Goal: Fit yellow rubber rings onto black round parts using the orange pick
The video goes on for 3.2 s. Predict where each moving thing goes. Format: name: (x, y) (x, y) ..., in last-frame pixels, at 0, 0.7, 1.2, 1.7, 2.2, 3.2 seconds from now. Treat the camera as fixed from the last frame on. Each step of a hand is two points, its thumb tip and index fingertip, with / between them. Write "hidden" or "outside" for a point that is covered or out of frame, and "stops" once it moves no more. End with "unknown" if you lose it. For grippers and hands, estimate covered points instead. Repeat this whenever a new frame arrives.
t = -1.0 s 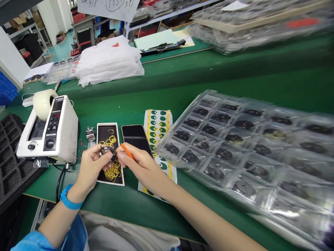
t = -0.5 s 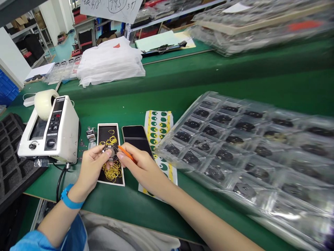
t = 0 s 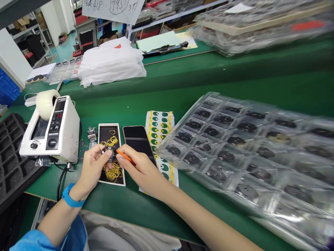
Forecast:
black round part: (110, 153) (113, 150) (116, 147) (112, 153) (115, 153) (116, 153)
orange pick: (124, 156) (129, 151) (137, 148) (135, 150) (142, 148) (142, 146)
piece of clear tape: (43, 161) (43, 161) (43, 161) (46, 164) (105, 155) (116, 152)
left hand: (114, 150)/(110, 156) (107, 153)/(115, 147) (73, 171)/(79, 167) (47, 168)/(48, 175) (98, 150)/(94, 165) (112, 153)/(110, 164)
right hand: (117, 156)/(122, 164) (118, 146)/(121, 161) (120, 150)/(125, 156) (116, 159)/(117, 158) (123, 151)/(131, 164) (121, 148)/(136, 166)

